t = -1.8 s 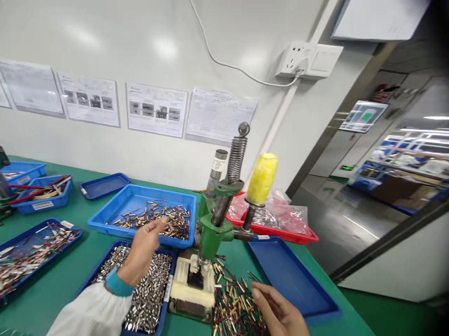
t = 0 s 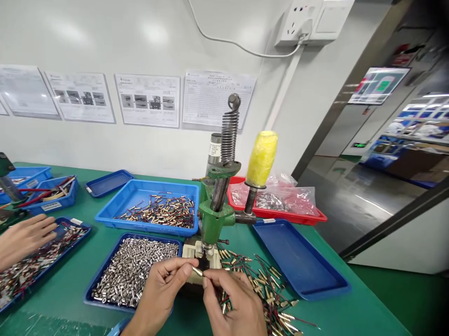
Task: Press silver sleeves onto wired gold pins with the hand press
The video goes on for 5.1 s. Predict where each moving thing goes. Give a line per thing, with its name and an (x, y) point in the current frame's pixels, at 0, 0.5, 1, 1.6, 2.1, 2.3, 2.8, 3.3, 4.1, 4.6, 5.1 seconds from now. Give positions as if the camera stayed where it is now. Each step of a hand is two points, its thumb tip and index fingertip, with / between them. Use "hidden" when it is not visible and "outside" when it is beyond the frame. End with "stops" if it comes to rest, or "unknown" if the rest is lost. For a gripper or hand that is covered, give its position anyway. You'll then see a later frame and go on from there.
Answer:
press lever with yellow handle: (262, 159) (262, 159) (262, 159) (258, 157) (291, 171) (262, 159) stops
wired gold pin: (199, 272) (200, 274) (203, 256) (204, 249) (205, 249) (194, 234) hidden hidden hidden hidden hidden
wired gold pin: hidden hidden hidden hidden hidden hidden (222, 246) (232, 255) (200, 270) (194, 269) (203, 268)
silver sleeve: (193, 267) (199, 271) (202, 245) hidden hidden hidden hidden hidden hidden hidden hidden
silver sleeve: hidden hidden hidden hidden hidden hidden hidden (175, 245) (188, 264) (191, 263) (202, 264)
left hand: (194, 264)/(198, 265) (198, 268)/(203, 264) (209, 241)/(206, 256) (206, 247)/(209, 252) (208, 248)/(211, 251) (193, 223)/(191, 226) (168, 243)/(172, 239) (175, 246)/(179, 249) (187, 256)/(193, 260) (192, 256)/(195, 259) (205, 261)/(207, 260)
right hand: (209, 280)/(202, 282) (201, 275)/(196, 283) (225, 269)/(223, 266) (249, 145)/(253, 125) (268, 171)/(296, 132) (261, 215)/(255, 205) (230, 251)/(226, 254) (232, 254)/(231, 251) (198, 276)/(200, 273) (194, 277)/(195, 275) (206, 272)/(203, 267)

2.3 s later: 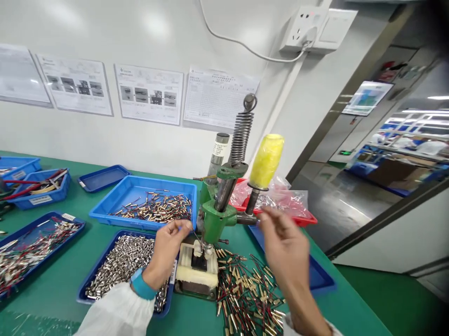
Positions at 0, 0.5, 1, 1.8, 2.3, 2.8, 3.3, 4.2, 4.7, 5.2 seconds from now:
wired gold pin: hidden (219, 244) (231, 254) (199, 268) (193, 267) (202, 266) (200, 254) (193, 232) hidden hidden
wired gold pin: hidden hidden hidden hidden hidden hidden hidden hidden (221, 241) (236, 256)
silver sleeve: hidden hidden (174, 243) (188, 262) (190, 261) (202, 262) (201, 243) hidden hidden hidden
left hand: (193, 221)/(190, 224) (165, 241)/(170, 237) (173, 244)/(177, 247) (188, 254)/(192, 258) (192, 254)/(194, 257) (206, 260)/(207, 258) (215, 239)/(209, 253) (195, 222)/(194, 223) (157, 231)/(164, 230) (171, 247)/(175, 249)
right hand: (260, 215)/(254, 205) (226, 249)/(223, 252) (231, 252)/(229, 249) (198, 274)/(199, 271) (193, 275)/(193, 274) (206, 270)/(202, 265) (261, 227)/(260, 218) (268, 207)/(269, 198) (224, 245)/(222, 247) (239, 260)/(235, 256)

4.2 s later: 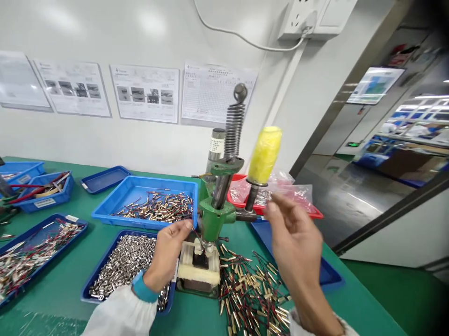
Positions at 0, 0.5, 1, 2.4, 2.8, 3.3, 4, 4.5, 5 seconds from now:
press lever with yellow handle: (265, 155) (265, 155) (265, 155) (265, 155) (265, 155) (265, 155) (265, 155) (265, 155) (291, 170)
wired gold pin: hidden (223, 239) (237, 254) (195, 273) (196, 271) (197, 272) (203, 255) (206, 245) (205, 246)
silver sleeve: hidden hidden hidden (189, 268) (191, 267) (193, 269) (204, 245) hidden hidden
left hand: (195, 220)/(194, 221) (158, 230)/(165, 229) (172, 246)/(176, 247) (194, 253)/(189, 290) (197, 256)/(201, 281) (197, 260)/(201, 265) (212, 239)/(213, 245) (210, 250)/(206, 243) (210, 250)/(203, 244)
right hand: (269, 203)/(270, 194) (226, 243)/(224, 245) (240, 258)/(237, 253) (200, 275)/(195, 272) (200, 277)/(195, 277) (200, 275)/(197, 273) (223, 265)/(216, 264) (266, 210)/(260, 201) (287, 151)/(293, 128)

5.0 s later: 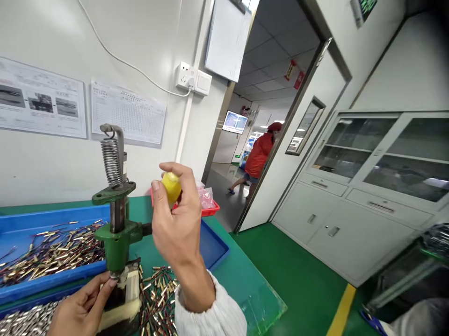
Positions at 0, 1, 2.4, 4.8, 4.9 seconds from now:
press lever with yellow handle: (170, 187) (159, 176) stops
wired gold pin: hidden (182, 260) (96, 322) hidden hidden
left hand: (119, 282)/(115, 278) (45, 288)/(54, 274) (83, 309)/(91, 320) (64, 243)/(62, 246) (47, 258)/(48, 254)
right hand: (153, 177)/(155, 161) (190, 260)/(185, 263) (92, 328)/(98, 332) (150, 249)/(147, 246) (143, 264)/(139, 264)

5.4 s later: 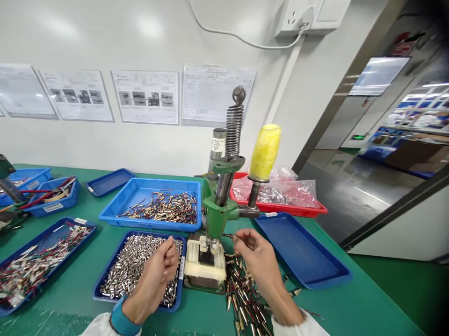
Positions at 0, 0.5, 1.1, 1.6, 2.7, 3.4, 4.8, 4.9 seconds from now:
press lever with yellow handle: (265, 152) (265, 152) (265, 152) (265, 152) (265, 152) (285, 158) (264, 153) (264, 153)
wired gold pin: (232, 236) (213, 258) (206, 264) (205, 264) (211, 244) (212, 243) hidden hidden
left hand: (177, 234)/(171, 256) (197, 250)/(203, 267) (205, 253)/(208, 263) (204, 254)/(209, 258) (208, 243)/(213, 246) (209, 239)/(210, 238) (189, 250)/(188, 252) (189, 252)/(190, 254)
right hand: (232, 236)/(234, 239) (213, 262)/(215, 261) (208, 269)/(209, 270) (205, 270)/(208, 273) (260, 174)/(274, 156) (273, 164)/(302, 130) (240, 254)/(234, 253) (240, 255)/(235, 254)

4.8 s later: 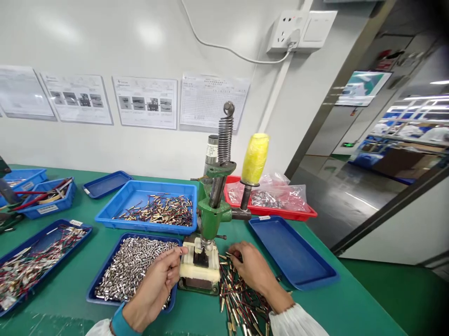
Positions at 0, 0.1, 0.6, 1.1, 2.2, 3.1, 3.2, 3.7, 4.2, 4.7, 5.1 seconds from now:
press lever with yellow handle: (255, 159) (255, 159) (255, 159) (255, 159) (255, 159) (274, 167) (256, 158) stops
wired gold pin: hidden hidden (225, 239) (211, 265) (202, 253) (204, 245) (203, 245) hidden hidden hidden hidden
wired gold pin: hidden hidden hidden hidden hidden hidden hidden (233, 246) (227, 257) (202, 262) (198, 265)
silver sleeve: hidden hidden (193, 253) (206, 263) (202, 242) hidden hidden hidden hidden hidden hidden
left hand: (185, 250)/(184, 253) (185, 252)/(186, 255) (194, 251)/(196, 259) (209, 256)/(217, 279) (208, 235)/(211, 242) (206, 243)/(207, 241) (199, 230)/(198, 231) (161, 233)/(166, 231) (186, 251)/(187, 246) (195, 257)/(195, 265) (195, 255)/(198, 257)
right hand: (235, 256)/(229, 255) (235, 257)/(230, 256) (232, 244)/(231, 245) (217, 269)/(209, 262) (229, 255)/(226, 251) (262, 172)/(289, 139) (269, 188)/(288, 164) (240, 251)/(235, 253) (230, 258)/(232, 261) (203, 266)/(205, 270) (198, 269)/(198, 273)

